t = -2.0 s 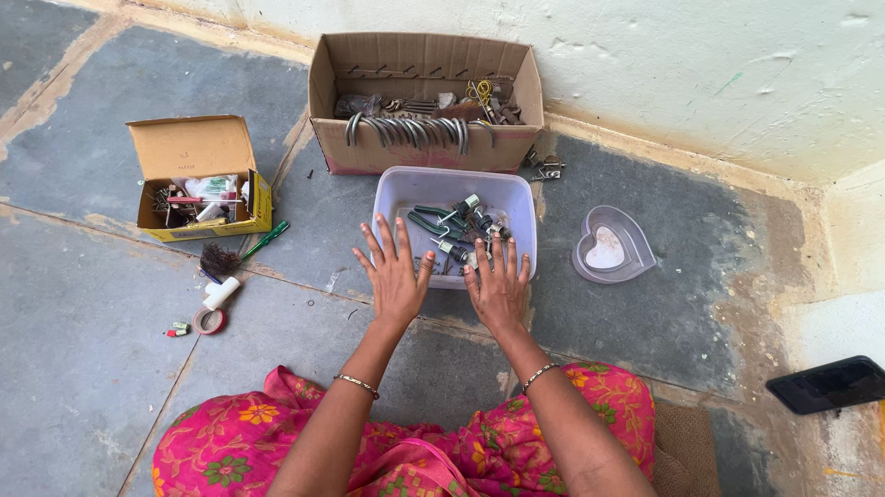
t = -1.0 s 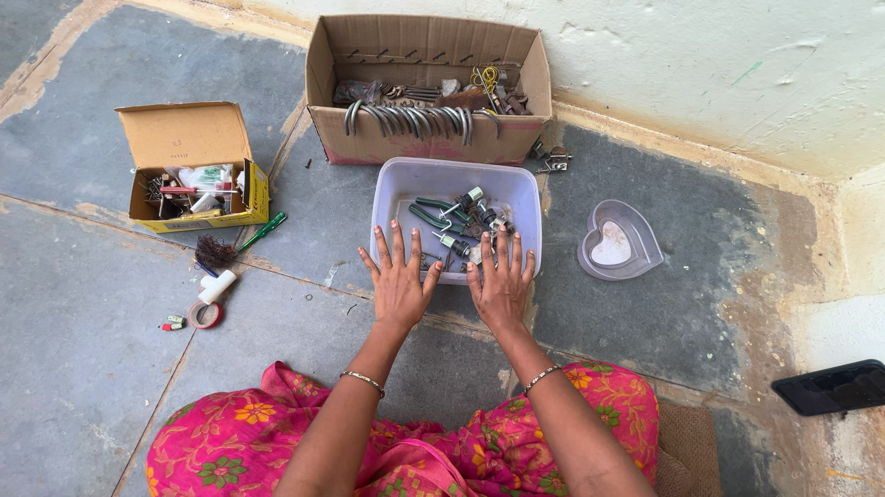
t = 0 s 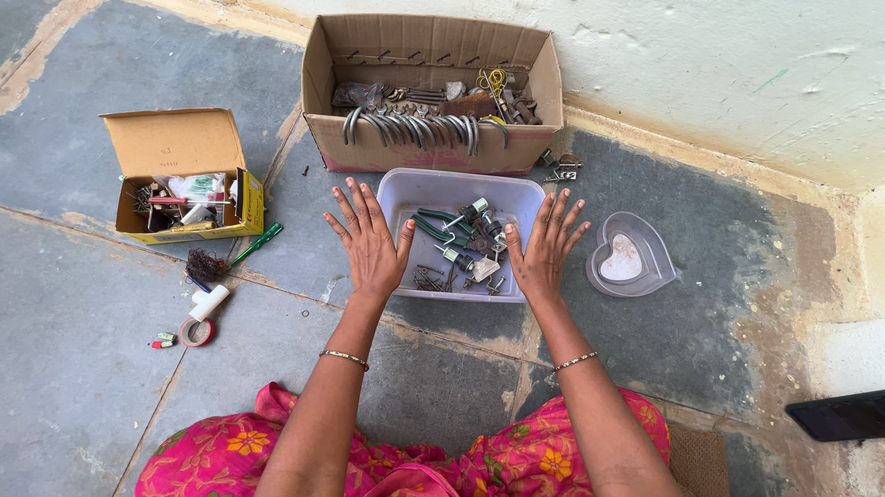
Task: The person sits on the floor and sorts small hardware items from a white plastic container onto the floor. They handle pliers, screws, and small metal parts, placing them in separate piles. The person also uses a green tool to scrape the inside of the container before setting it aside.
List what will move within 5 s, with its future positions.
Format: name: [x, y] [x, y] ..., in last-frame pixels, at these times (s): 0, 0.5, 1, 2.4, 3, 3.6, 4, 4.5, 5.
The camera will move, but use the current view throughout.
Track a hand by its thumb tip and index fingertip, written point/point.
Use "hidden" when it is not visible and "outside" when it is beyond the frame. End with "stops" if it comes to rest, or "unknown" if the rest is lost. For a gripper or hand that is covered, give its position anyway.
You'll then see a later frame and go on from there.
small metal clamp with screws: hidden [508, 243] [508, 243] [512, 235] [614, 233] [594, 246] [556, 274] [558, 273] [565, 274]
left hand: [413, 222]/[362, 187] [381, 239]/[368, 214] [376, 256]/[361, 229] [378, 244]/[368, 219] [379, 236]/[369, 211] [387, 236]/[391, 201] [386, 235]/[392, 204] stops
right hand: [509, 225]/[554, 193] [542, 239]/[555, 223] [542, 257]/[559, 226] [527, 239]/[519, 235] [622, 239]/[613, 235] [597, 253]/[602, 248] [559, 271]/[560, 269] [563, 269]/[567, 273] [507, 241]/[509, 240]

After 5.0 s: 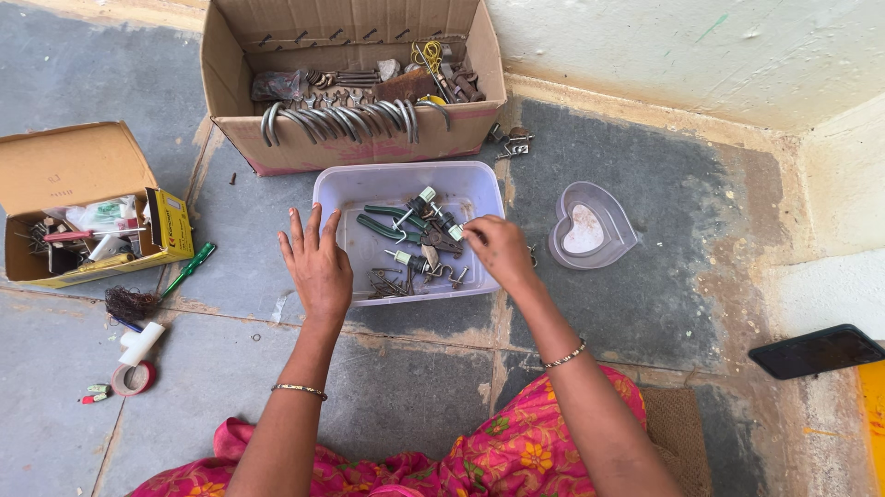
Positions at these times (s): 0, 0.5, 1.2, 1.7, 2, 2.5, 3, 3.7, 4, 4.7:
black and pale green spindle with bolt: [419, 203] [419, 203] [419, 203] [419, 203] [419, 203] [394, 214] [407, 200] [556, 247] [544, 259] [537, 258]
left hand: [330, 247]/[336, 212] [330, 251]/[335, 215] [329, 254]/[336, 218] [330, 255]/[336, 219] [331, 254]/[337, 218] [332, 255]/[337, 218] [333, 256]/[338, 219] [334, 251]/[342, 215] [342, 245]/[347, 212] [406, 252]/[390, 209]
right hand: [461, 233]/[463, 232] [451, 249]/[449, 237] [439, 247]/[448, 253] [438, 258]/[446, 258] [421, 216]/[419, 210] [411, 217]/[404, 212] [414, 215]/[409, 198] [548, 251]/[560, 237] [537, 264]/[547, 253] [530, 263]/[543, 251]

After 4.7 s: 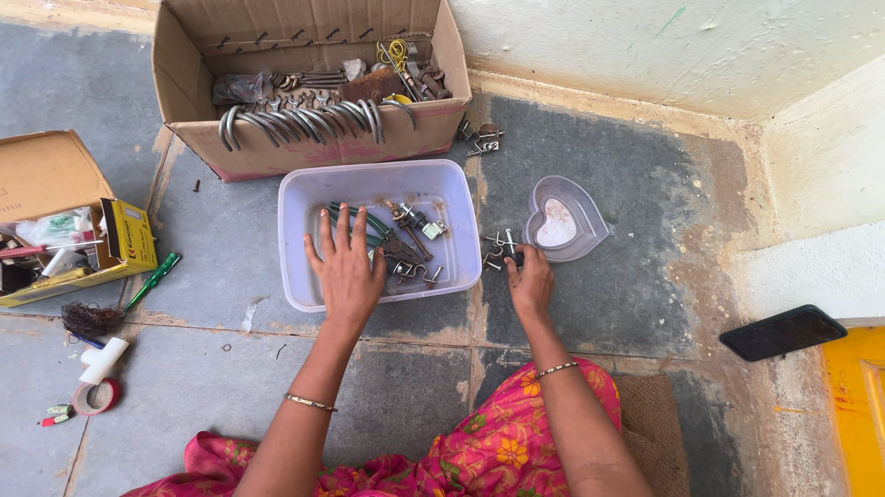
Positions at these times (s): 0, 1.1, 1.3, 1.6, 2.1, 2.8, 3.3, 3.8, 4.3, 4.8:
black and pale green spindle with bolt: [419, 221] [419, 222] [420, 223] [423, 218] [470, 210] [492, 212] [486, 216] stops
black and pale green spindle with pin: [391, 265] [391, 265] [391, 265] [391, 265] [391, 265] [391, 265] [391, 265] [386, 265] [386, 266] [422, 240]
left hand: [379, 254]/[361, 211] [380, 254]/[357, 217] [380, 257]/[359, 217] [380, 258]/[358, 218] [380, 252]/[360, 214] [381, 253]/[365, 214] [376, 243]/[355, 209] [335, 252]/[307, 217] [338, 261]/[316, 220] [353, 250]/[343, 217]
right hand: [508, 260]/[520, 248] [420, 232]/[427, 215] [423, 238]/[428, 220] [421, 231]/[428, 213] [478, 221]/[462, 213] [494, 223]/[499, 204] [491, 197]/[499, 176] [390, 281]/[393, 259] [391, 284]/[393, 256] [435, 235]/[419, 235]

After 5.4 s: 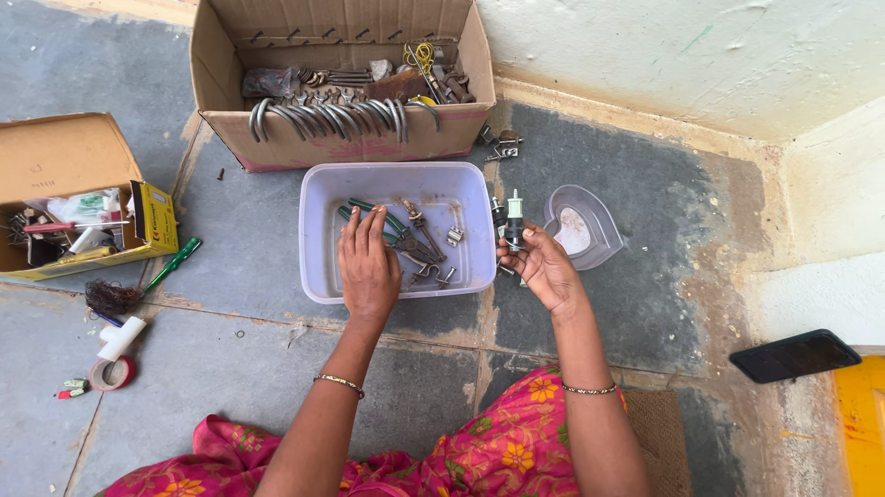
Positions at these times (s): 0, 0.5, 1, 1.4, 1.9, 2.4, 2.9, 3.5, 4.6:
black and pale green spindle with bolt: [498, 215] [498, 215] [498, 215] [498, 215] [498, 215] [502, 216] [512, 209] [533, 217] [523, 218]
black and pale green spindle with pin: [514, 226] [478, 257] [442, 315] [432, 307] [434, 258] [439, 248] stops
left hand: [383, 246]/[380, 209] [443, 287]/[420, 236] [449, 346]/[443, 305] [440, 332]/[432, 303] [441, 276]/[435, 254] [442, 268]/[436, 248] stops
right hand: [527, 234]/[516, 226] [493, 262]/[481, 264] [458, 310]/[448, 309] [450, 308]/[438, 303] [542, 240]/[537, 232] [498, 229]/[505, 198] [504, 218]/[513, 198] [541, 226]/[538, 202] [538, 223]/[527, 220]

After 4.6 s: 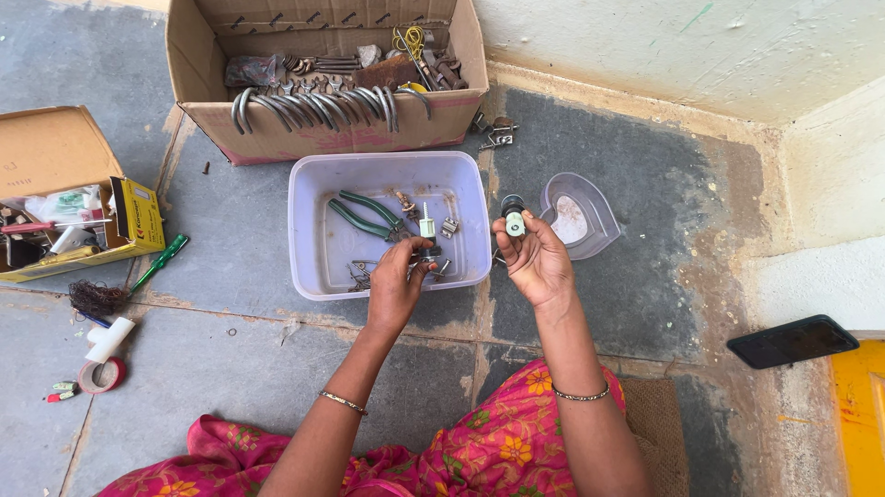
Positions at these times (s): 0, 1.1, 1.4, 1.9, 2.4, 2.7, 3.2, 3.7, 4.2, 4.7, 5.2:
black and pale green spindle with bolt: [513, 213] [506, 218] [505, 218] [515, 222] [519, 225] [525, 223] [505, 199] [500, 199] [491, 200] stops
right hand: [529, 217]/[518, 214] [523, 218]/[509, 219] [521, 220]/[507, 205] [506, 236]/[529, 187] [510, 235]/[542, 194] [524, 226]/[536, 211] [497, 209]/[512, 193] [490, 210]/[505, 193] [527, 180]/[521, 172] [431, 242]/[429, 233] [426, 257]/[431, 237]

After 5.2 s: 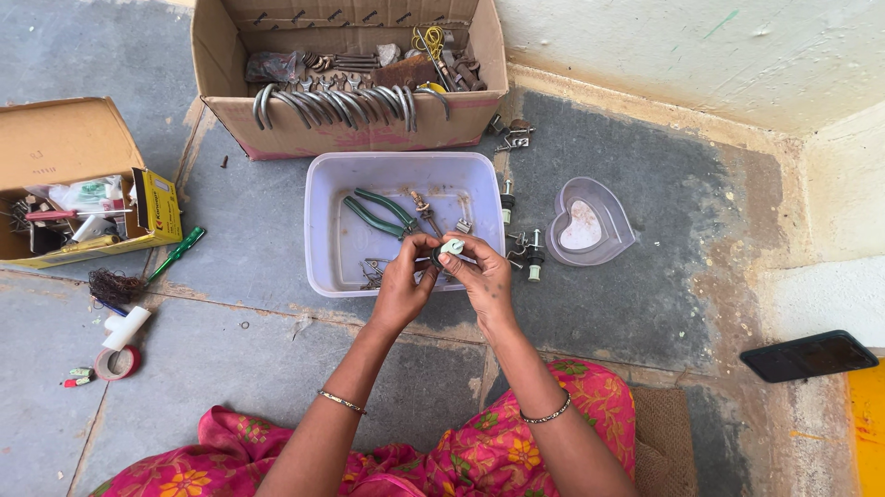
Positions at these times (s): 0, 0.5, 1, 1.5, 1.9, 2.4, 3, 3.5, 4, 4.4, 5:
black and pale green spindle with pin: [444, 254] [446, 253] [442, 259] [448, 260] [462, 253] [462, 252] [460, 254] [460, 254] [480, 247] [565, 260] [549, 284]
left hand: [439, 265]/[432, 242] [436, 267]/[430, 243] [436, 265]/[433, 241] [437, 268]/[441, 245] [436, 271]/[441, 243] [437, 267]/[436, 251] [443, 261]/[445, 245] [442, 260]/[446, 245] [448, 260]/[439, 226] stops
right hand: [442, 258]/[447, 238] [447, 255]/[452, 234] [442, 268]/[446, 245] [450, 267]/[455, 248] [479, 246]/[475, 239] [478, 250]/[475, 243] [476, 251]/[478, 245] [478, 250]/[481, 241] [499, 246]/[499, 237] [586, 247]/[582, 250] [559, 271]/[559, 275]

